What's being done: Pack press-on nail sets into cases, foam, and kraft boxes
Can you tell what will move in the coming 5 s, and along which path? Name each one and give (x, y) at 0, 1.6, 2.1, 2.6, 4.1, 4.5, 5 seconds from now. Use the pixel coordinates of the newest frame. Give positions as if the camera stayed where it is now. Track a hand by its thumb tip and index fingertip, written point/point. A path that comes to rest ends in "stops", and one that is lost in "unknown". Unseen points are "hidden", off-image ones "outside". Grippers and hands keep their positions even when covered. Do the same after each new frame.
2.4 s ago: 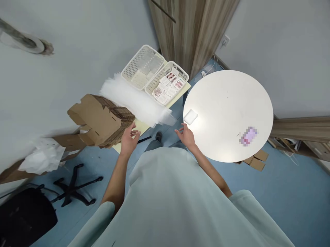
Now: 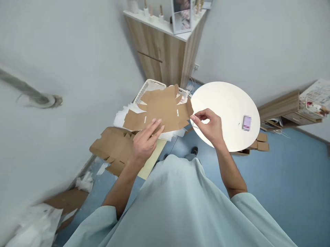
folding kraft box: (160, 110) (217, 125) stops
left hand: (155, 134)/(166, 126) (204, 136)/(208, 134) (205, 135)/(207, 136) (206, 130)/(207, 126) (207, 131)/(205, 132) stops
right hand: (191, 115)/(194, 118) (221, 127)/(224, 122) (215, 136)/(221, 125) (216, 137)/(220, 126) (215, 138)/(220, 126) (225, 135)/(228, 129) (228, 137)/(227, 139)

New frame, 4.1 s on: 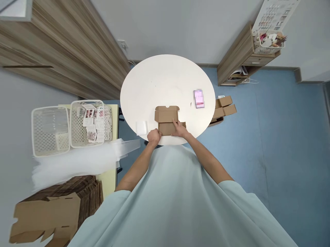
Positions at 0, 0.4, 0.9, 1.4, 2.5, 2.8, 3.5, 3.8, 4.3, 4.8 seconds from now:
white foam-wrapped packet: (142, 128) (142, 128) (142, 128) (142, 128) (142, 128) (142, 127) (146, 128) (152, 132) (165, 132) (169, 129)
left hand: (159, 132)/(159, 134) (159, 132)/(159, 133) (159, 132)/(159, 133) (160, 133)/(160, 134) (159, 131)/(156, 133) (143, 130)/(136, 130) (146, 132)/(140, 129) (150, 135)/(145, 133) (163, 133)/(163, 128) (165, 128)/(164, 124)
right hand: (172, 135)/(173, 119) (179, 128)/(180, 119) (184, 129)/(184, 130) (178, 128)/(178, 129) (178, 126)/(180, 129) (183, 128)/(184, 132) (184, 129)/(184, 133) (176, 129)/(176, 128) (168, 131)/(168, 126) (173, 126)/(172, 127)

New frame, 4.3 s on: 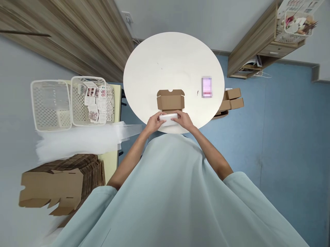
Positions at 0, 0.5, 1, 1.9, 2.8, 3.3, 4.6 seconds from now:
white foam-wrapped packet: (168, 119) (172, 116) (171, 118) (173, 114) hidden hidden hidden
folding kraft box: (171, 103) (171, 103) (171, 103) (172, 106) (172, 111) stops
left hand: (166, 120)/(166, 115) (167, 116)/(166, 112) (167, 117)/(167, 116) (162, 104)/(156, 93) (164, 121)/(161, 110) (164, 125)/(166, 121) (162, 123)/(163, 116)
right hand: (171, 118)/(171, 113) (176, 114)/(176, 115) (176, 116)/(176, 116) (181, 99)/(184, 92) (185, 119)/(185, 111) (184, 123)/(181, 120) (182, 120)/(181, 116)

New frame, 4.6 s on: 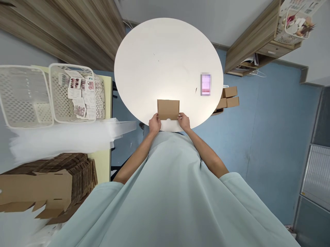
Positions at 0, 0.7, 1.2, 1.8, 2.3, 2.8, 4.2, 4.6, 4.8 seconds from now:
folding kraft box: (168, 110) (168, 109) (171, 114) (172, 115) (172, 115) (171, 114) (186, 123) (203, 137) (210, 140)
left hand: (158, 120)/(159, 113) (157, 118)/(156, 109) (160, 115)/(158, 113) (163, 117)/(162, 112) (163, 116)/(161, 111) (162, 114)/(162, 111) (178, 129)/(174, 127) (196, 144)/(191, 140) (202, 148)/(198, 143)
right hand: (179, 117)/(178, 114) (179, 117)/(178, 112) (183, 113)/(181, 114) (182, 115)/(181, 110) (182, 113)/(181, 110) (182, 112)/(181, 110) (196, 129)/(197, 128) (213, 142)/(213, 140) (220, 145)/(219, 143)

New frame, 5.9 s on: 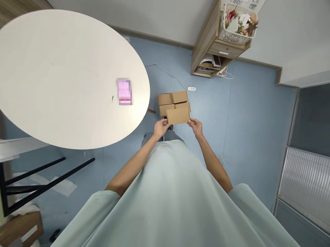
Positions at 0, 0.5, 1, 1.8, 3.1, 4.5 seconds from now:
folding kraft box: (178, 115) (181, 102) (182, 107) (182, 111) stops
left hand: (171, 124)/(170, 121) (175, 108)/(175, 105) (174, 105)/(171, 101) (161, 113)/(160, 112) outside outside
right hand: (187, 119)/(189, 119) (189, 103)/(190, 104) (187, 102)/(189, 102) (180, 108)/(179, 109) outside/(7, 173) outside

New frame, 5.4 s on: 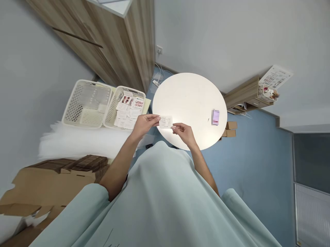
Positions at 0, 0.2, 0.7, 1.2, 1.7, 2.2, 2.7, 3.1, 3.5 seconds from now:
press-on nail set card: (166, 122) (181, 124) (196, 127) (193, 126) (191, 129) (183, 123) (184, 124) (184, 121) (183, 121)
left hand: (164, 117)/(161, 118) (180, 120)/(176, 120) (194, 132)/(191, 128) (189, 131)/(183, 127) (191, 133)/(193, 129) (186, 130)/(179, 119) (180, 125)/(179, 122) (187, 128)/(184, 121) (186, 128)/(178, 116)
right hand: (171, 126)/(172, 126) (185, 127)/(184, 129) (200, 125)/(197, 124) (199, 125)/(196, 122) (197, 126)/(194, 122) (187, 121)/(188, 124) (191, 119)/(189, 122) (192, 117)/(190, 119) (188, 119)/(188, 123)

